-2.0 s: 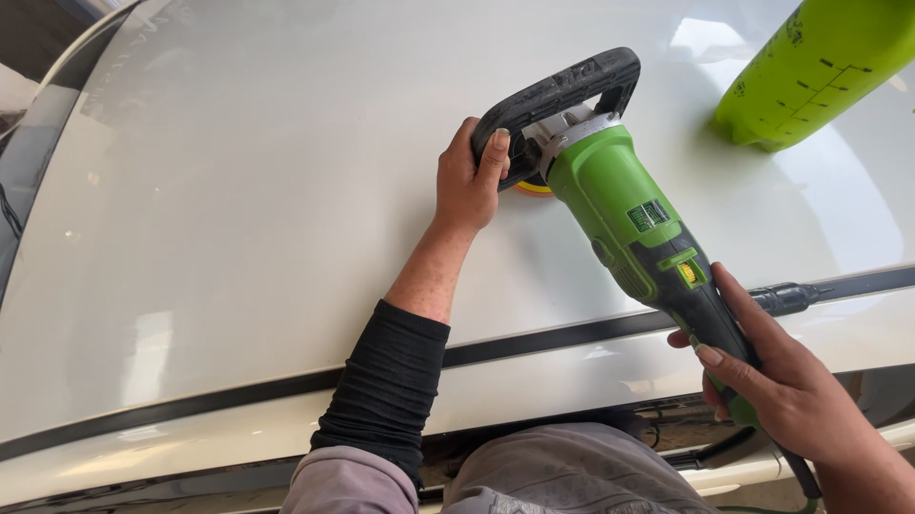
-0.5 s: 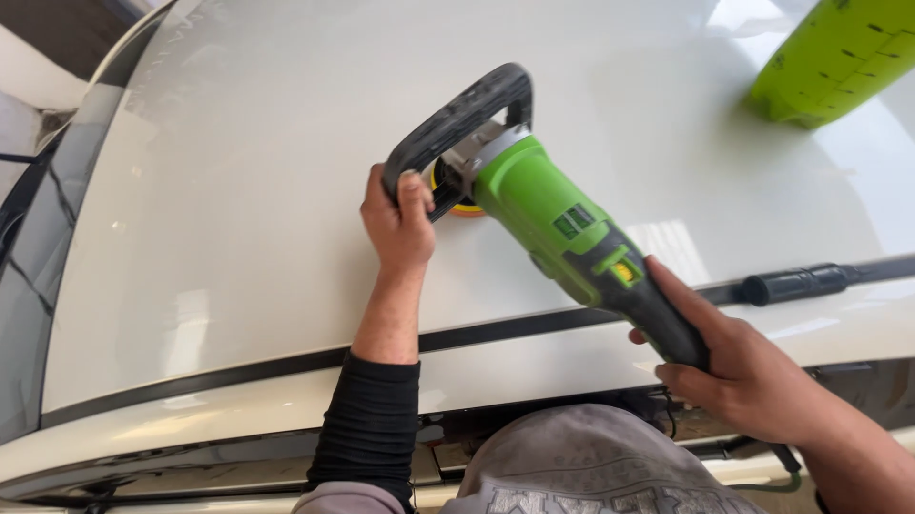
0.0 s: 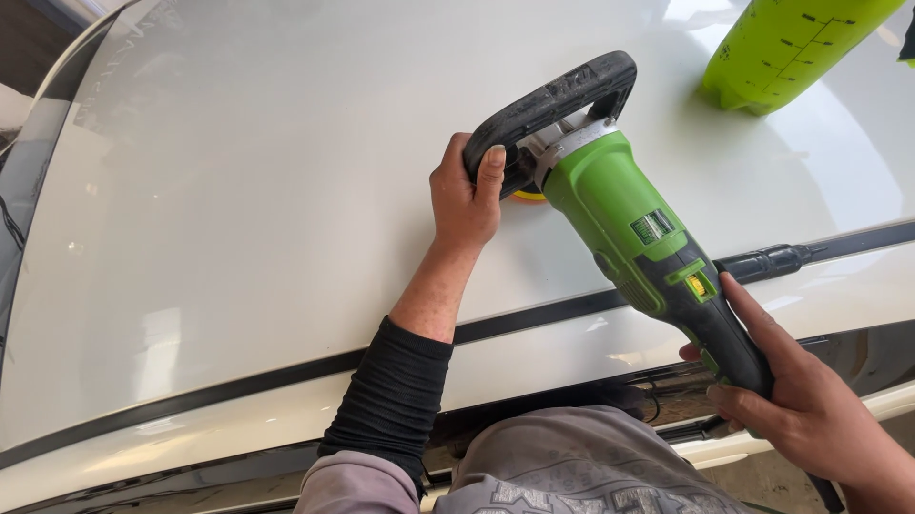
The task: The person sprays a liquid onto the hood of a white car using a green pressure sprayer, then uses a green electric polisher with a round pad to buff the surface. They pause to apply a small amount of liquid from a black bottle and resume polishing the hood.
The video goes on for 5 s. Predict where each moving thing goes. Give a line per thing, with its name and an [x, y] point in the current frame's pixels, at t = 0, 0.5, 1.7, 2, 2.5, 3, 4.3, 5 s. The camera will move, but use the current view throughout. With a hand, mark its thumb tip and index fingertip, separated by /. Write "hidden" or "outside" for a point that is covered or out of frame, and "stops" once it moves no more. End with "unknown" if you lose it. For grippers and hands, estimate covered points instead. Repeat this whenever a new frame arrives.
green electric polisher: [629, 223] [541, 232] [634, 243] [676, 285] [622, 288] [514, 276] [465, 47] [485, 208]
left hand: [498, 152]/[490, 159] [401, 184]/[405, 187] [507, 188]/[496, 191] [548, 223]/[533, 219] [484, 255]/[473, 248] [361, 296]/[367, 284] [325, 4]/[335, 29] [344, 215]/[350, 223]
right hand: [718, 398]/[719, 275] [656, 389]/[628, 269] [751, 424]/[727, 292] [786, 478]/[768, 343] [758, 468]/[717, 342] [693, 409]/[621, 305] [599, 146]/[544, 48] [667, 309]/[594, 210]

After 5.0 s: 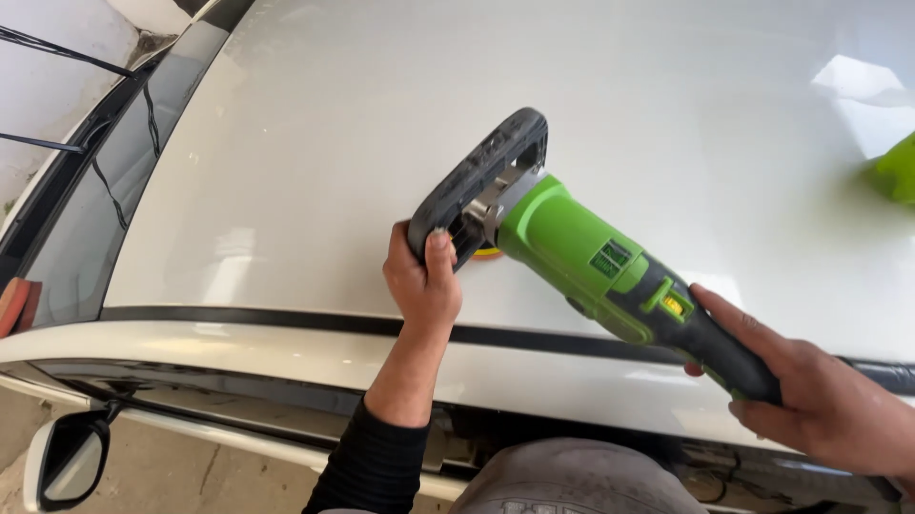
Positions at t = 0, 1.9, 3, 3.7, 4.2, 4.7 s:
green electric polisher: [580, 257] [661, 211] [699, 195] [765, 138] [648, 286] [421, 267]
left hand: [437, 231]/[437, 237] [506, 155]/[502, 153] [563, 133]/[551, 139] [638, 52]/[626, 48] [492, 266]/[481, 246] [260, 296]/[270, 278]
right hand: [757, 419]/[697, 285] [764, 323]/[770, 271] [827, 383]/[813, 252] [879, 322]/[879, 182] [794, 408]/[771, 322] [588, 361]/[522, 267]

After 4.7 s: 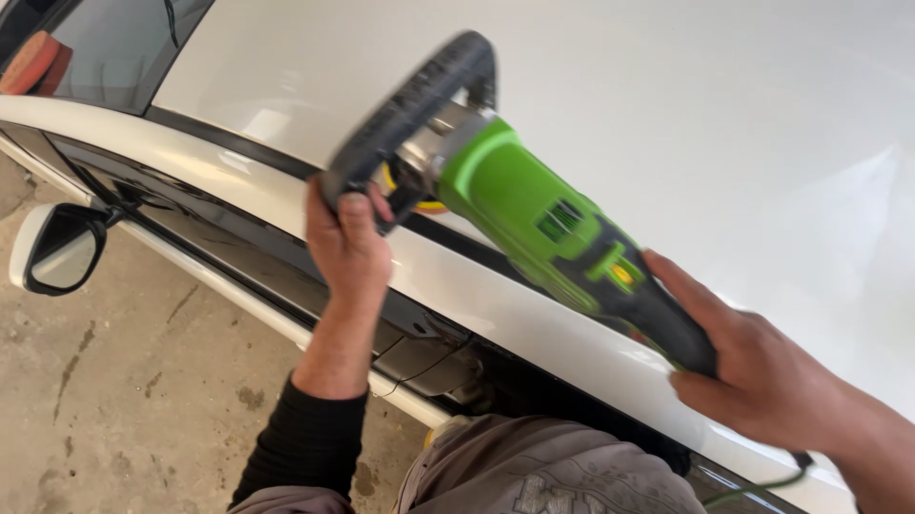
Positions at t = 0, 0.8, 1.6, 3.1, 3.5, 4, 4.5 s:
green electric polisher: [535, 220] [481, 179] [797, 388] [903, 332] outside outside outside
left hand: [352, 198]/[359, 179] [300, 153]/[308, 131] [685, 283]/[660, 248] [754, 189]/[765, 139] [812, 255]/[790, 167] [776, 402]/[809, 296] [701, 465]/[726, 373]
right hand: [688, 384]/[642, 255] [631, 342]/[586, 215] [903, 503]/[828, 493] outside/[867, 287] outside outside outside

